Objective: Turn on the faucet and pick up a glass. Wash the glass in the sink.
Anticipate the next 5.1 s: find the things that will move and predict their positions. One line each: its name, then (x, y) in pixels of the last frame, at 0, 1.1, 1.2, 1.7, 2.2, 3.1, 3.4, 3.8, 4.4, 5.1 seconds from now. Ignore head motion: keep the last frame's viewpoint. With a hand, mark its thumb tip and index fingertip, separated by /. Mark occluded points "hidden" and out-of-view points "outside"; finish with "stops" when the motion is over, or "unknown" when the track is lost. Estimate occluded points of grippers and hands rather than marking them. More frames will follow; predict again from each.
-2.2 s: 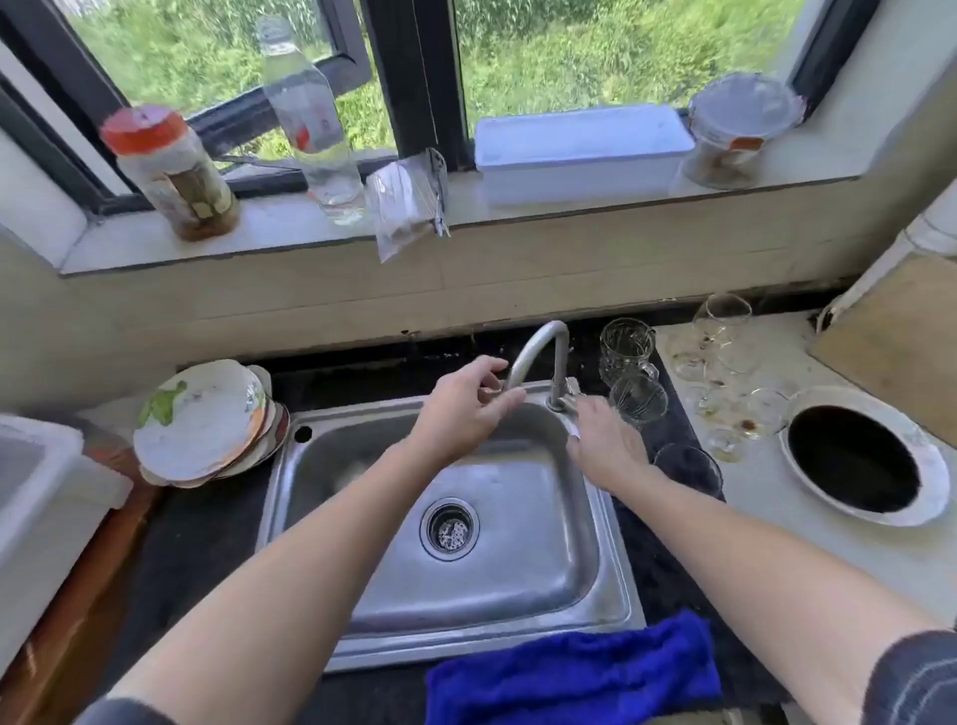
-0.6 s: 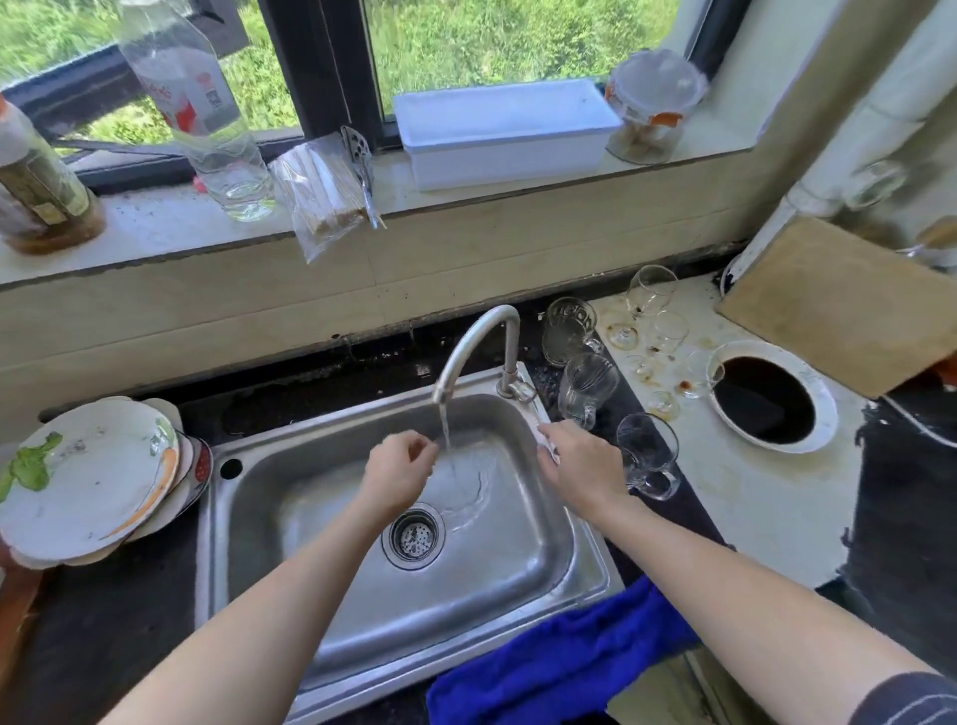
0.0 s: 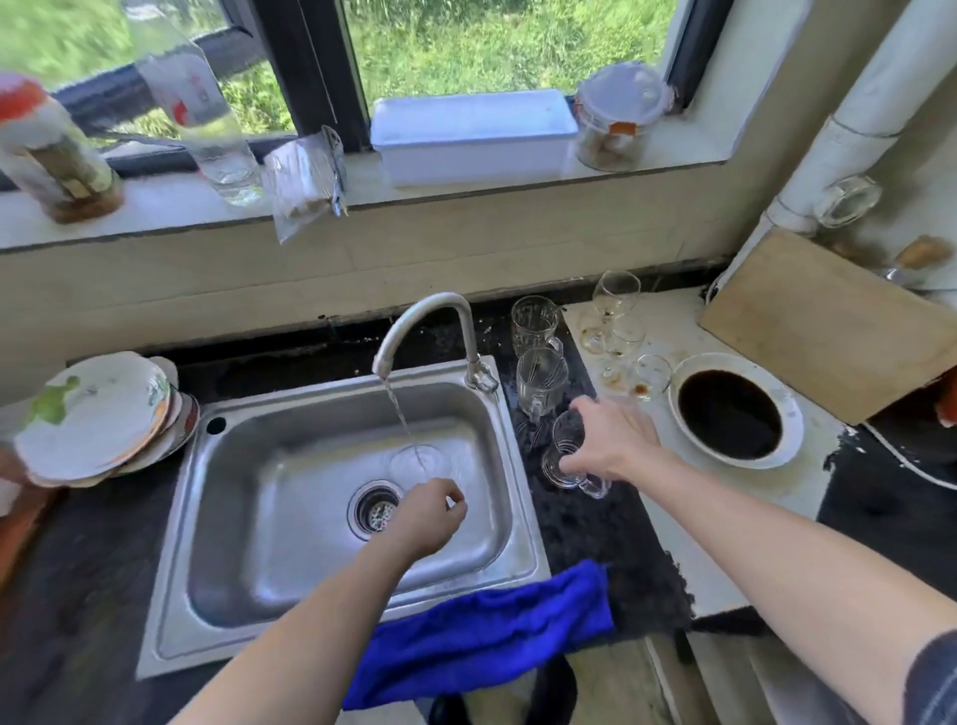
smooth footed glass mug: (573, 448) (378, 450) (385, 450) (427, 434) (418, 393) (363, 437) (415, 408) (386, 391) (396, 417) (399, 452)
left hand: (461, 501)/(461, 504) (348, 461)/(345, 468) (350, 459)/(343, 468) (392, 455)/(391, 448) (393, 415)/(395, 413) (332, 420)/(333, 425) (370, 422)/(379, 413) (341, 399)/(352, 398) (359, 421)/(358, 414) (379, 431)/(373, 428)
right hand: (557, 462)/(573, 404) (371, 409)/(397, 422) (390, 411)/(404, 418) (425, 390)/(431, 405) (426, 362)/(428, 373) (376, 389)/(394, 405) (411, 374)/(426, 384) (406, 378)/(399, 387) (410, 361)/(410, 370) (420, 409)/(428, 431)

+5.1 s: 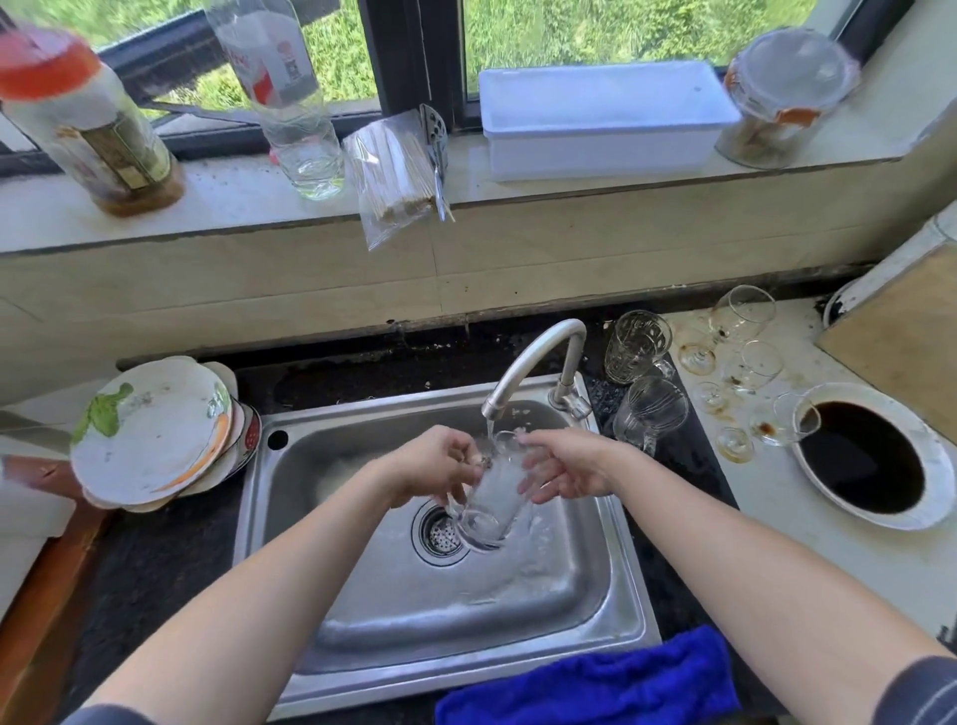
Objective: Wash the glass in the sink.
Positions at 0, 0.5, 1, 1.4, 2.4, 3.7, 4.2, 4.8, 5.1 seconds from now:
smooth footed glass mug: (492, 492) (485, 423) (496, 415) (479, 413) (466, 416) (462, 435) (459, 438) (455, 450) (450, 446)
left hand: (476, 473)/(472, 472) (463, 453)/(466, 435) (472, 451)/(480, 427) (457, 445)/(466, 422) (446, 407)/(446, 394) (442, 417)/(452, 426) (445, 413)/(465, 427) (443, 420)/(464, 449) (434, 419)/(457, 437)
right hand: (519, 448)/(527, 472) (517, 391)/(523, 416) (523, 461)/(500, 429) (504, 439)/(476, 415) (464, 436)/(465, 426) (477, 460)/(470, 433) (485, 465)/(459, 454) (483, 477)/(473, 477) (471, 475)/(468, 475)

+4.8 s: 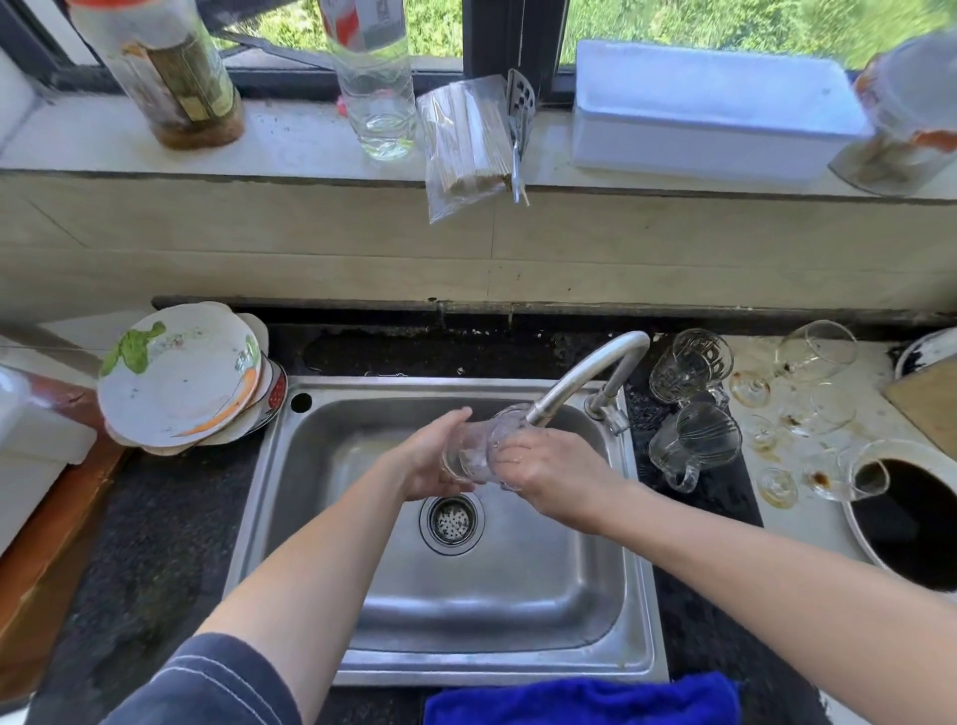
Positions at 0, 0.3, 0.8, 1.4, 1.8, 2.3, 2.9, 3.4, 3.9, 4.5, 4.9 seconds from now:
smooth footed glass mug: (484, 447) (480, 443) (476, 456) (480, 453) (500, 457) (529, 470) (531, 476) (512, 452) (527, 456) (514, 448) (501, 451)
left hand: (476, 413)/(493, 446) (467, 410)/(487, 432) (471, 444)/(483, 463) (487, 442)/(498, 471) (487, 430)/(502, 457) (522, 425)/(511, 418) (501, 460)/(501, 461) (489, 464)/(483, 448) (487, 459)/(499, 420) (497, 450)/(503, 476) (493, 450)/(495, 470)
right hand: (511, 480)/(500, 479) (501, 478)/(497, 478) (506, 484)/(494, 476) (513, 474)/(515, 419) (526, 440)/(531, 462) (544, 444)/(545, 450) (545, 422)/(549, 417) (515, 423)/(536, 401) (538, 398)/(555, 400) (548, 408)/(559, 390) (508, 398)/(535, 394)

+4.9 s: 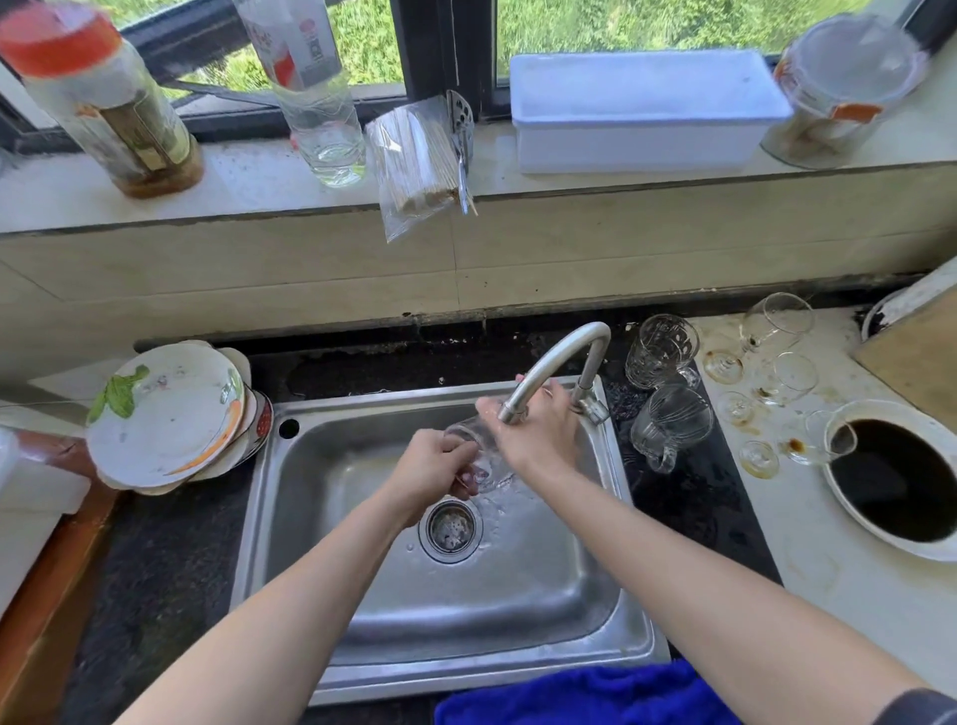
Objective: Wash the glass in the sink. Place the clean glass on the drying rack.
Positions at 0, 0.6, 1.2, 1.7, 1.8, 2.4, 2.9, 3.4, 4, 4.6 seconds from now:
smooth footed glass mug: (481, 453) (494, 466) (507, 463) (491, 460) (496, 459) (495, 453) (487, 455) (487, 453) (523, 505) outside
left hand: (474, 453)/(476, 472) (475, 448)/(475, 465) (478, 466)/(485, 480) (465, 442)/(460, 470) (465, 438)/(461, 467) (466, 458)/(475, 466) (456, 466)/(467, 459) (450, 458)/(454, 447) (462, 523)/(454, 511) (596, 535)/(591, 541)
right hand: (482, 401)/(510, 394) (486, 411)/(502, 405) (514, 410)/(521, 420) (507, 424)/(505, 415) (517, 420)/(516, 411) (540, 381)/(536, 421) (518, 390)/(505, 403) (497, 433)/(512, 433) (522, 477)/(529, 495) (741, 629)/(751, 671)

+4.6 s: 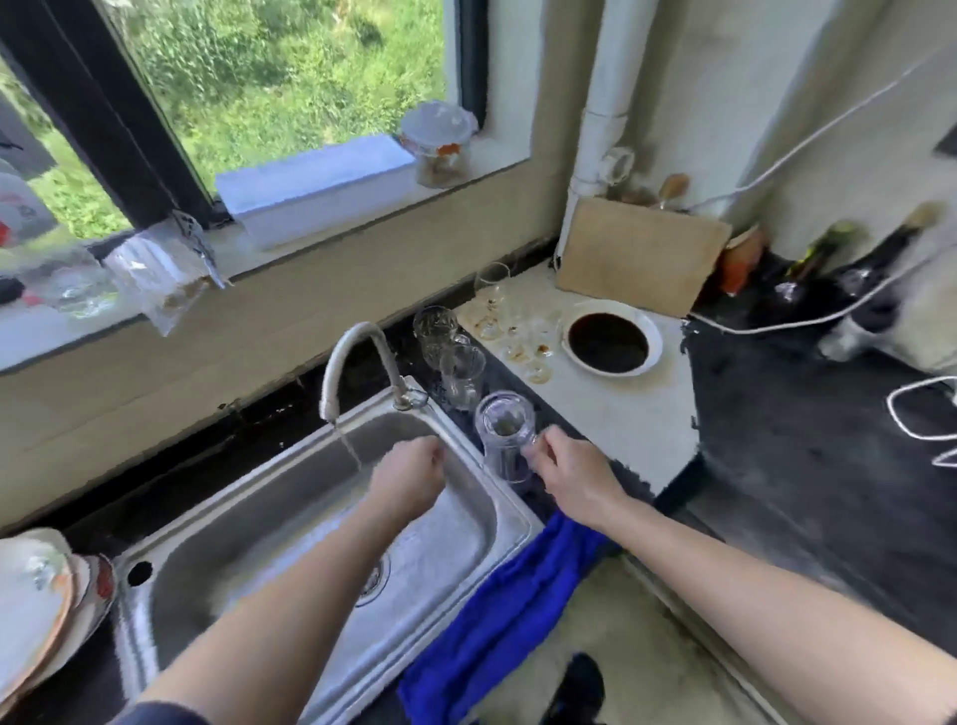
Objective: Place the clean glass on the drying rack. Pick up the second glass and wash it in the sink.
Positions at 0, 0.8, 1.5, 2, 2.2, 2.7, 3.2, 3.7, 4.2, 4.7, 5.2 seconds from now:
smooth footed glass mug: (507, 437) outside outside outside outside outside outside hidden hidden hidden hidden
left hand: (432, 456)/(434, 465) outside outside outside outside outside outside outside (710, 440)/(690, 434) (510, 440)/(500, 436) (452, 459)/(447, 455)
right hand: (526, 444)/(545, 465) outside outside outside outside outside outside outside (777, 388)/(780, 396) (556, 371)/(553, 371) (478, 358)/(482, 374)

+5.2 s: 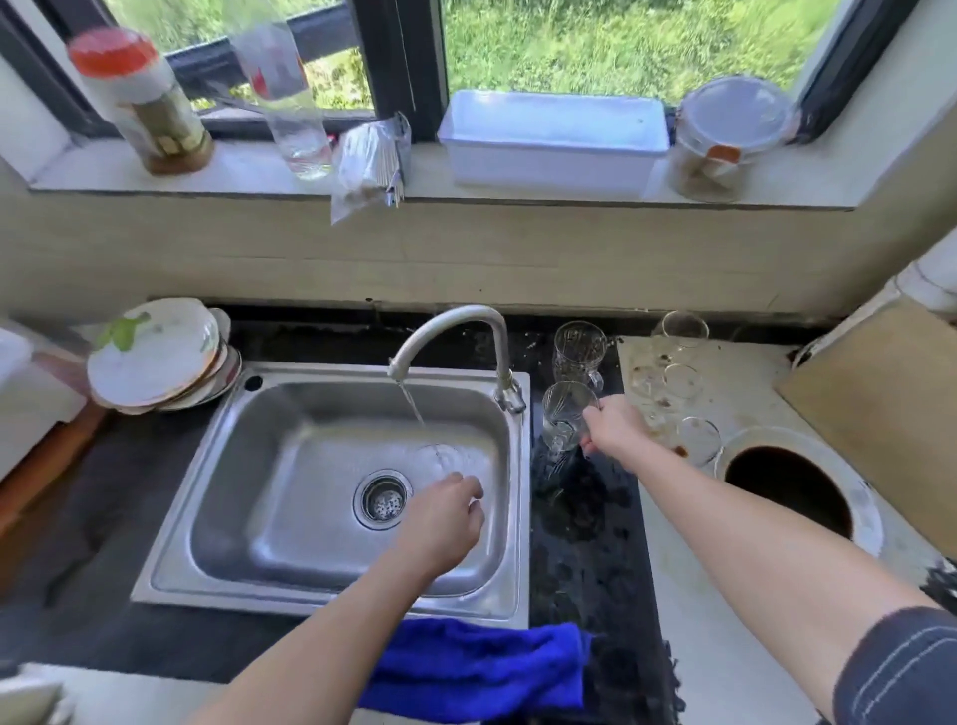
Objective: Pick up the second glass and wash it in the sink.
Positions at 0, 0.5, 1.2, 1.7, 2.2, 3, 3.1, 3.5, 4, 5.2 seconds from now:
ribbed glass mug: (565, 419) (462, 428) (405, 452) (414, 451) (444, 420) (414, 393) (406, 394) (379, 393) (403, 419) (404, 436)
left hand: (476, 494)/(481, 484) (454, 474)/(446, 470) (375, 441)/(374, 458) (395, 444)/(404, 459) (407, 432)/(404, 430) (376, 411)/(385, 398) (372, 381)/(375, 381) (350, 363)/(353, 362) (385, 413)/(402, 427) (391, 400)/(377, 415)
right hand: (594, 412)/(588, 430) (495, 421)/(488, 433) (427, 427)/(427, 439) (437, 417)/(435, 428) (452, 384)/(457, 396) (436, 377)/(430, 388) (431, 380)/(418, 392) (402, 401)/(400, 396) (434, 403)/(431, 413) (429, 414)/(429, 400)

